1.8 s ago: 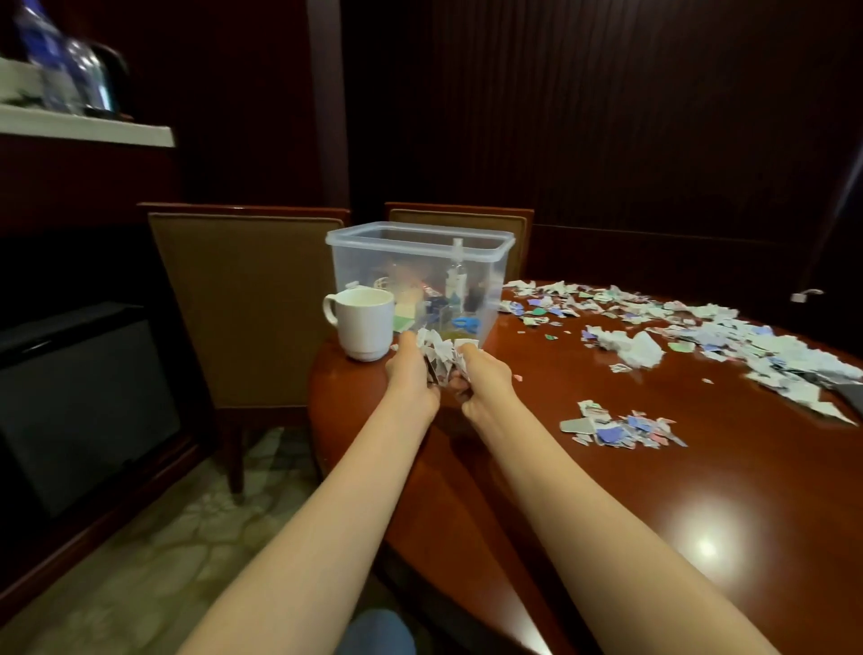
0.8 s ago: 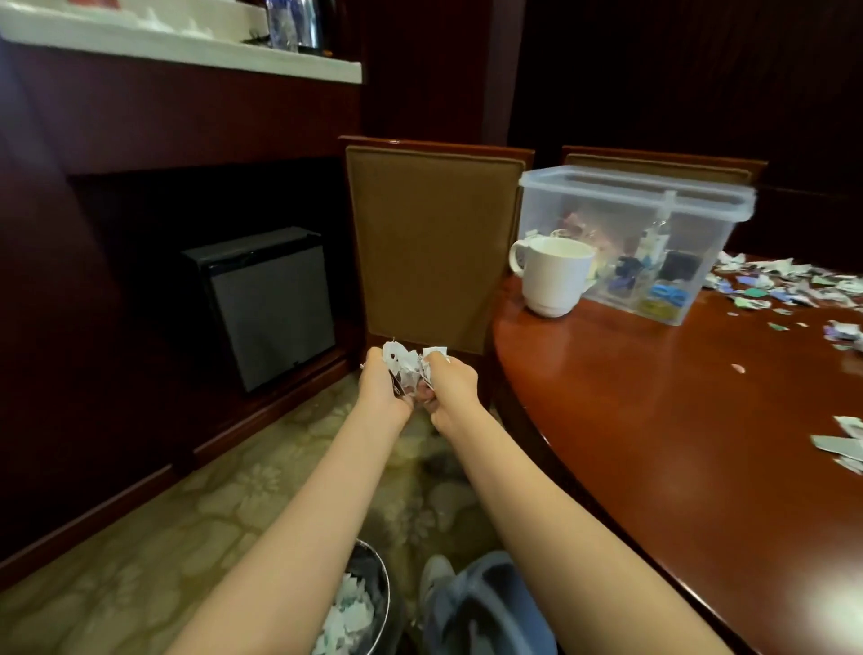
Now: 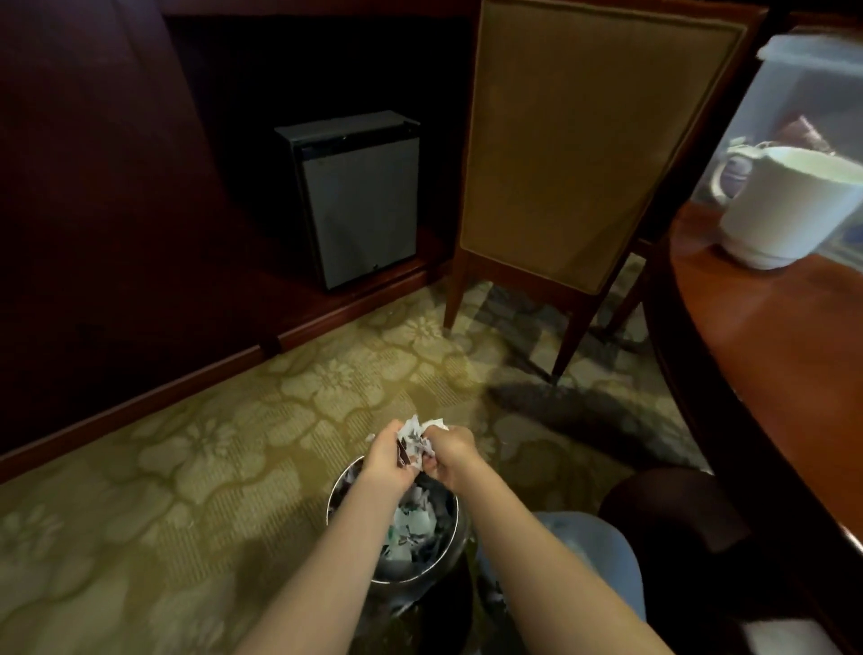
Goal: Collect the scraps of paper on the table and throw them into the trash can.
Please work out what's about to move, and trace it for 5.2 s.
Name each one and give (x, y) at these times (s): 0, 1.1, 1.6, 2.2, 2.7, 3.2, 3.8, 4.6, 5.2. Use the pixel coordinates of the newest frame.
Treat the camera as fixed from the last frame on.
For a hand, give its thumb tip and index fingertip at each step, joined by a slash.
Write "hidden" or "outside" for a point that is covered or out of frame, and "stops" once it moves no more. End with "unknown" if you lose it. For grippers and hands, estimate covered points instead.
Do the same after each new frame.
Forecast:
bunch of white paper scraps: (415, 440) (400, 517) (400, 517) (400, 517) hidden hidden hidden hidden hidden
left hand: (405, 427)/(415, 430) (354, 455)/(375, 461) (397, 396)/(400, 396) (587, 242)/(591, 222) outside outside outside outside outside
right hand: (425, 440)/(423, 440) (417, 465)/(419, 477) (461, 407)/(459, 412) (653, 267)/(620, 262) outside outside outside outside outside

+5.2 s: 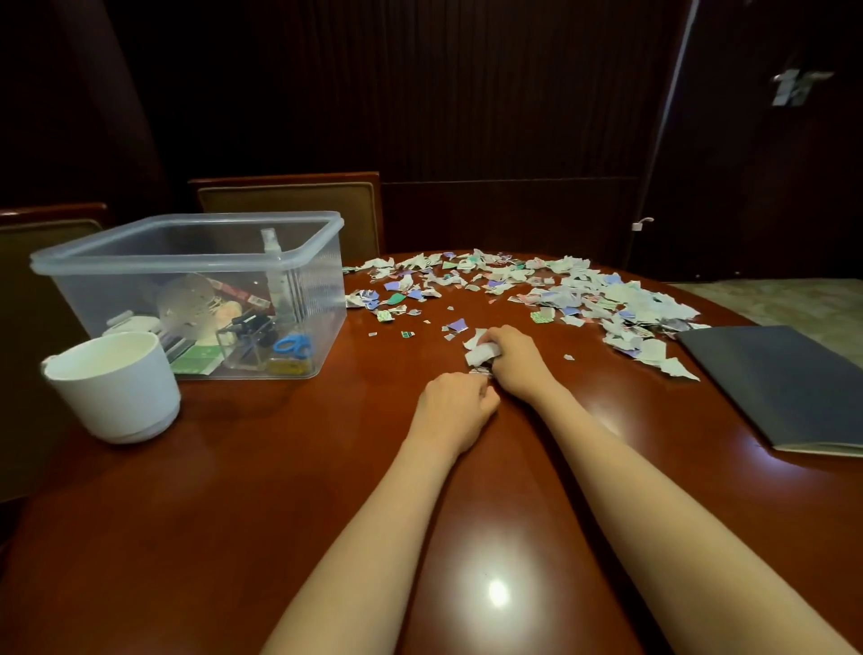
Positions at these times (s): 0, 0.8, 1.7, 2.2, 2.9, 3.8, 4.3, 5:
small pile of colored paper scraps: (480, 378) (389, 435) outside outside outside outside stops
crumpled white paper scraps: (481, 350) (484, 360) (176, 434) outside outside outside stops
left hand: (490, 376)/(478, 397) (394, 376)/(383, 397) outside outside outside outside outside outside
right hand: (501, 356)/(480, 343) (477, 375)/(452, 355) (126, 469)/(69, 464) outside outside outside outside outside

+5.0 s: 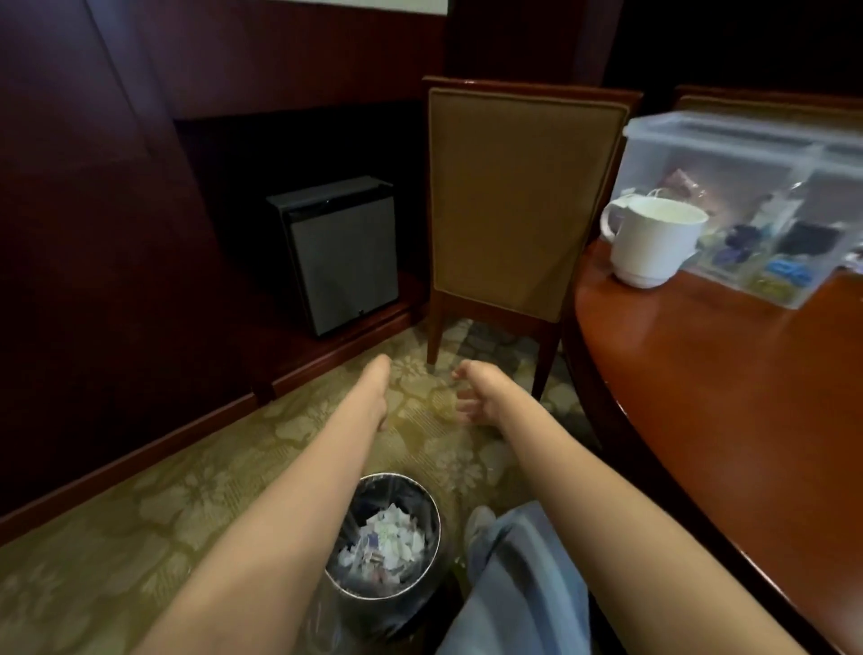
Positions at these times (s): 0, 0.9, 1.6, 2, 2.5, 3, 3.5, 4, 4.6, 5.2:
left hand: (394, 362)/(397, 377) (751, 279)/(761, 289) outside outside outside outside outside outside outside outside
right hand: (452, 375)/(447, 381) (833, 306)/(795, 305) outside outside outside outside outside outside outside outside

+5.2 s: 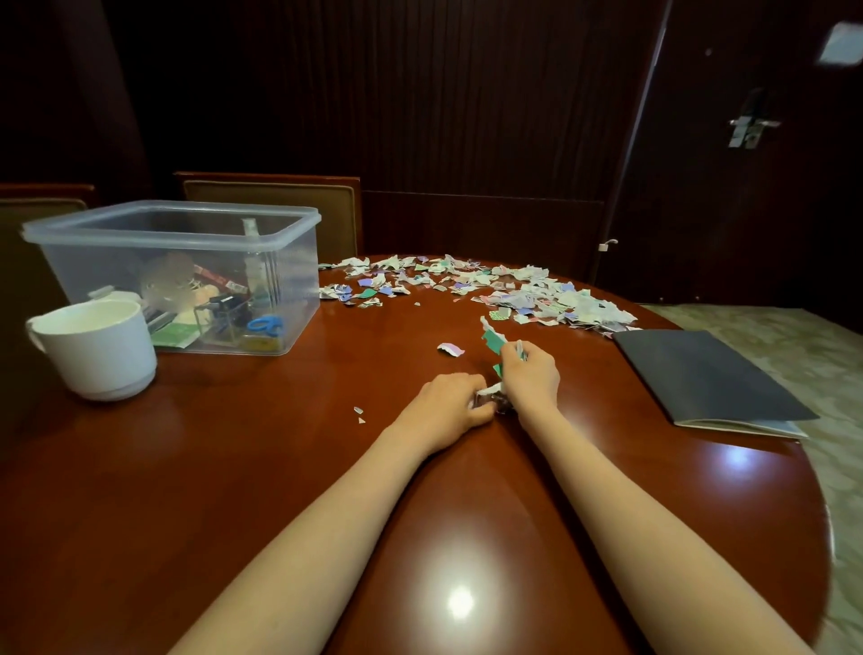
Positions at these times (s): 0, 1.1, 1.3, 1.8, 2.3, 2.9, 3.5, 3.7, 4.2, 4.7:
bunch of green and white paper scraps: (496, 367) (320, 360) (260, 360) outside outside outside outside outside stops
left hand: (495, 399)/(480, 406) (267, 362)/(285, 360) (190, 367)/(225, 369) outside outside outside outside outside outside outside
right hand: (512, 345)/(505, 364) (320, 346)/(297, 366) (235, 349)/(199, 371) outside outside outside outside outside outside outside

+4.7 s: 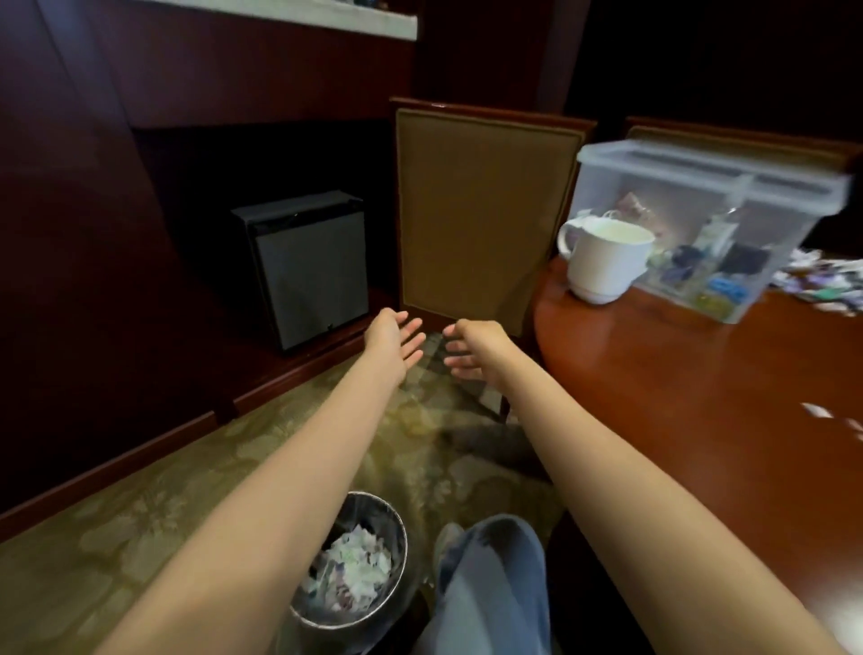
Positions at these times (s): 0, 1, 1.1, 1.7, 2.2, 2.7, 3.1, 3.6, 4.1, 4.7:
left hand: (400, 322)/(413, 312) (852, 350)/outside outside outside outside outside outside outside outside outside
right hand: (450, 332)/(439, 332) outside outside outside outside outside outside outside outside outside

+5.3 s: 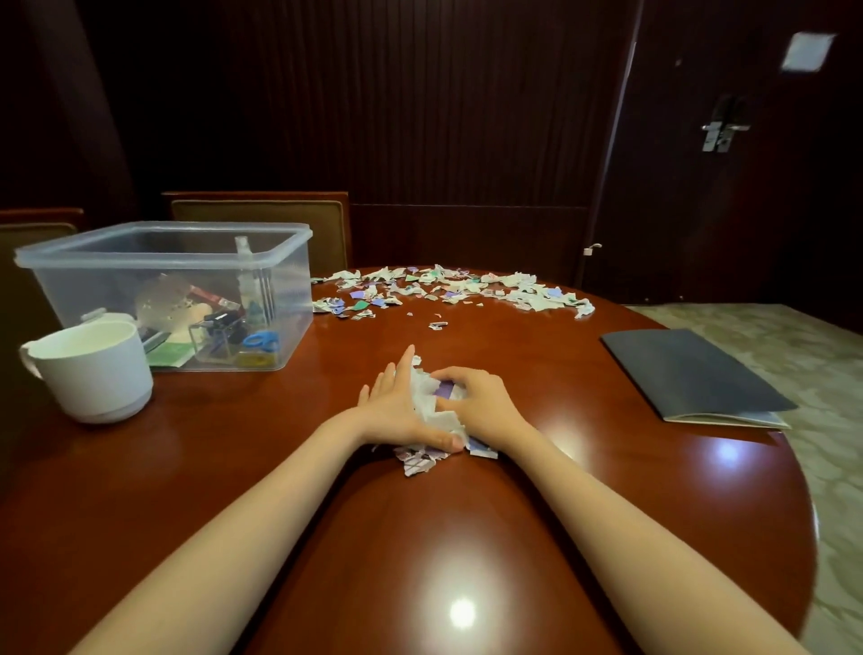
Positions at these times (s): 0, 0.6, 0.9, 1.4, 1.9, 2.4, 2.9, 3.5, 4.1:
large bunch of mostly white paper scraps: (437, 408) (461, 380) (459, 379) (449, 354) (323, 330) outside outside outside outside
left hand: (462, 443)/(417, 344) (444, 380)/(444, 388) (463, 375)/(454, 338) (448, 339)/(467, 343) (324, 308)/(341, 309) (47, 358)/(79, 349) outside outside outside
right hand: (434, 395)/(428, 372) (488, 342)/(477, 340) (476, 346)/(465, 344) (465, 323)/(447, 324) (347, 303)/(331, 299) (64, 349)/(54, 343) outside outside outside

